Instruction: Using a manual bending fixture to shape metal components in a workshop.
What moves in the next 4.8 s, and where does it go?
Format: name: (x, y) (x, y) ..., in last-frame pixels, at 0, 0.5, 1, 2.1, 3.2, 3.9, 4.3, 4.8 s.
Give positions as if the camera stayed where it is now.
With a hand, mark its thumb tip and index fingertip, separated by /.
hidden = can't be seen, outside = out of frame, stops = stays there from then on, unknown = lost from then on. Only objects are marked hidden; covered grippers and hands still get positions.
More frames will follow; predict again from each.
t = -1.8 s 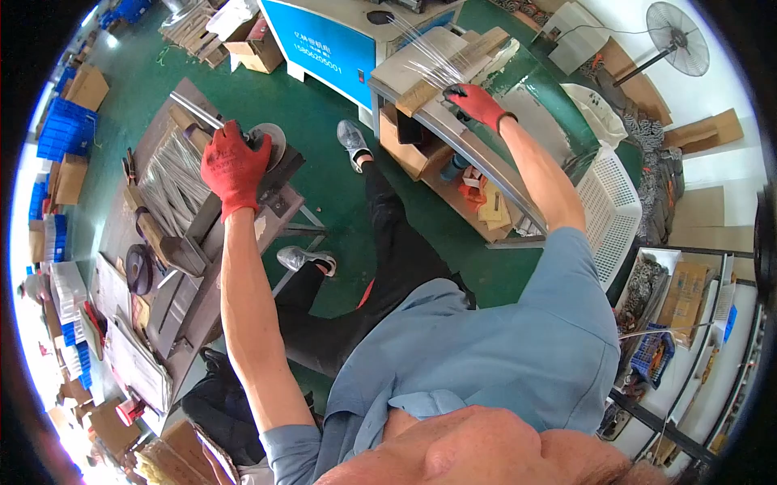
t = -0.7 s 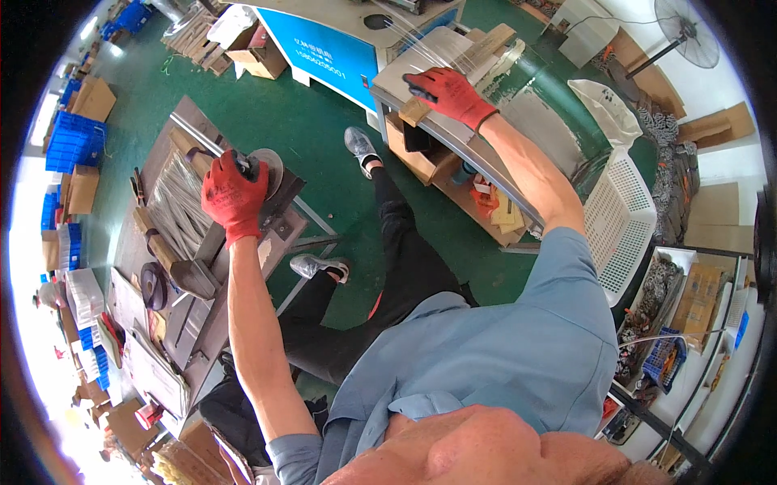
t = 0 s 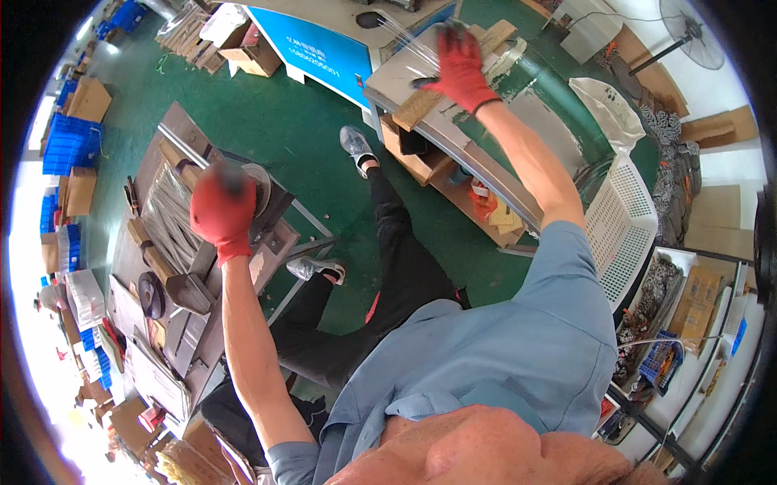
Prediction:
bundle of thin metal wires: (435, 61) (448, 88) (449, 50) (594, 80) (598, 71) (172, 221) (124, 298) (135, 265)
left hand: (246, 178)/(219, 167) (253, 172)/(225, 163) (256, 167)/(228, 161) (253, 169)/(227, 161) (251, 168)/(212, 153) (232, 239)/(232, 219) (167, 264)/(163, 247) (215, 239)/(199, 224)
right hand: (418, 83)/(441, 33) (451, 102)/(460, 92) (454, 72)/(467, 70) (605, 38)/(609, 37) (649, 21)/(625, 13) (113, 102)/(113, 123) (52, 297)/(47, 271) (32, 277)/(33, 257)

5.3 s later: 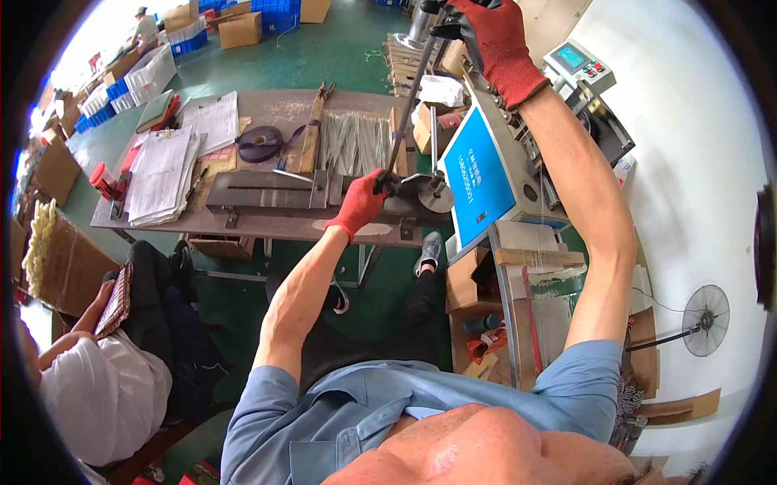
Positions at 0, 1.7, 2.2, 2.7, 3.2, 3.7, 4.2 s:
bundle of thin metal wires: (414, 91) (383, 138) (383, 142) (386, 136) (397, 130) (408, 182) (420, 191)
left hand: (382, 189)/(388, 178) (373, 189)/(376, 176) (374, 186)/(379, 176) (384, 165)/(393, 156) (342, 158)/(351, 144) (344, 209)/(344, 202) (371, 198)/(373, 187)

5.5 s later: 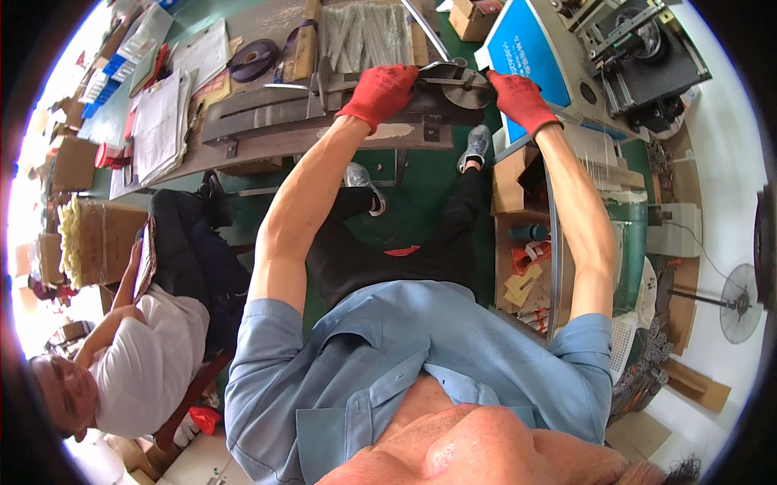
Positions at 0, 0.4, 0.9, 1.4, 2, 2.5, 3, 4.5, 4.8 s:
bundle of thin metal wires: (459, 81) (457, 82) (462, 83) (457, 84) (500, 88) (504, 90) (448, 80) hidden hidden
steel lever of the bending fixture: (426, 29) (426, 29) (426, 29) (426, 29) (426, 29) (426, 29) (426, 29) (486, 147) (408, 172)
left hand: (412, 90)/(410, 76) (406, 89)/(404, 76) (401, 88)/(401, 75) (400, 89)/(398, 76) (400, 89)/(400, 75) (403, 92)/(401, 78) (397, 92)/(396, 82) (423, 85)/(424, 76) (430, 90)/(429, 82)
right hand: (503, 89)/(493, 79) (496, 87)/(495, 79) (490, 87)/(489, 81) (481, 95)/(495, 70) (567, 98)/(572, 100) (540, 101)/(590, 77) (477, 80)/(416, 43) (513, 128)/(503, 129) (458, 128)/(441, 128)

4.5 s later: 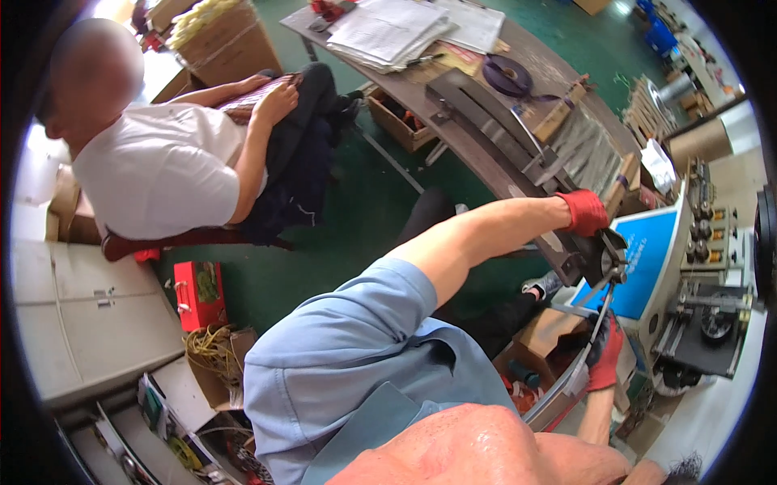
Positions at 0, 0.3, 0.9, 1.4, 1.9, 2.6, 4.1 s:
steel lever of the bending fixture: (601, 318) (548, 290) (547, 234) (568, 223) (547, 301) (607, 309) (620, 300)
left hand: (589, 231)/(594, 225) (591, 240)/(593, 233) (583, 238)/(585, 232) (582, 226)/(585, 225) (589, 243)/(593, 236) (597, 120)/(604, 133) (487, 84)/(476, 57)
right hand: (609, 314)/(601, 307) (582, 281)/(574, 270) (577, 249)/(575, 239) (592, 231)/(574, 230) (576, 291)/(576, 276) (605, 324)/(620, 312) (619, 313)/(627, 302)

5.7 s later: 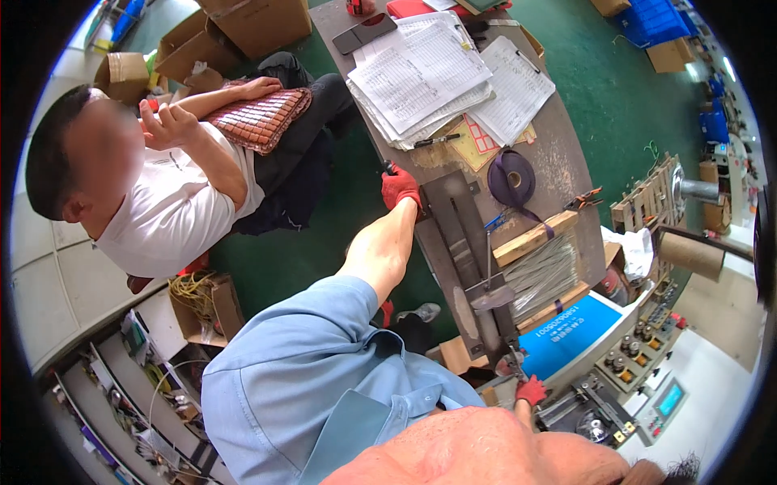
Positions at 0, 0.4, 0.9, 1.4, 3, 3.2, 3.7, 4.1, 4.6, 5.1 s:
steel lever of the bending fixture: (522, 373) (516, 376) (529, 389) (540, 383) (534, 382) (535, 378) (537, 383) (536, 389) hidden hidden
left hand: (389, 161)/(390, 174) (392, 169)/(392, 181) (400, 173)/(399, 184) (391, 171)/(389, 183) (381, 140)/(384, 156) (385, 140)/(388, 154) (392, 137)/(396, 148) (393, 141)/(398, 153) (400, 146)/(402, 157) (397, 154)/(397, 164)
right hand: (520, 382)/(533, 379) (530, 375)/(532, 373) (506, 392)/(510, 393) (521, 375)/(519, 376) (533, 366)/(533, 356) (536, 364)/(536, 354) (539, 362)/(543, 351) (540, 363)/(542, 352) (538, 287)/(544, 276) (480, 76)/(484, 85)

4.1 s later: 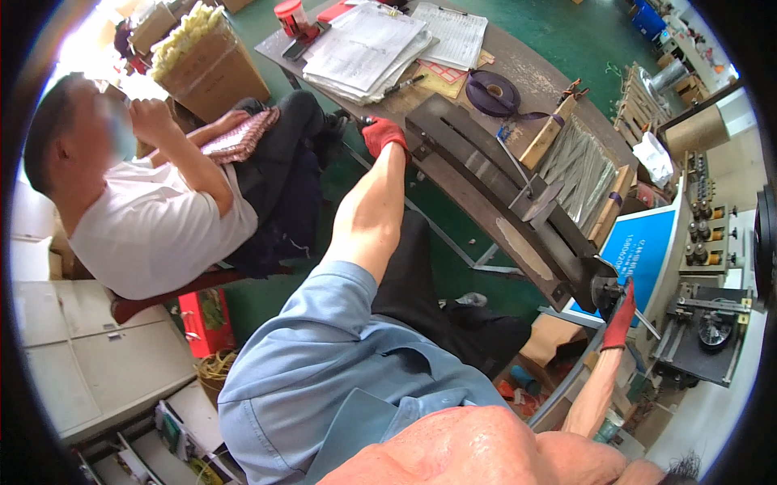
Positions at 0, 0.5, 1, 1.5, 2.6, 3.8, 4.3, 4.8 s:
printed paper sheet: (364, 46) (364, 46) (363, 48) (401, 36) (425, 34) stops
right hand: (631, 283)/(625, 275) (579, 154)/(577, 145) (415, 28)/(423, 35) (455, 20)/(461, 21) (448, 36)/(459, 23) (359, 47)/(364, 46) (394, 80)/(379, 76) (402, 88)/(387, 83)

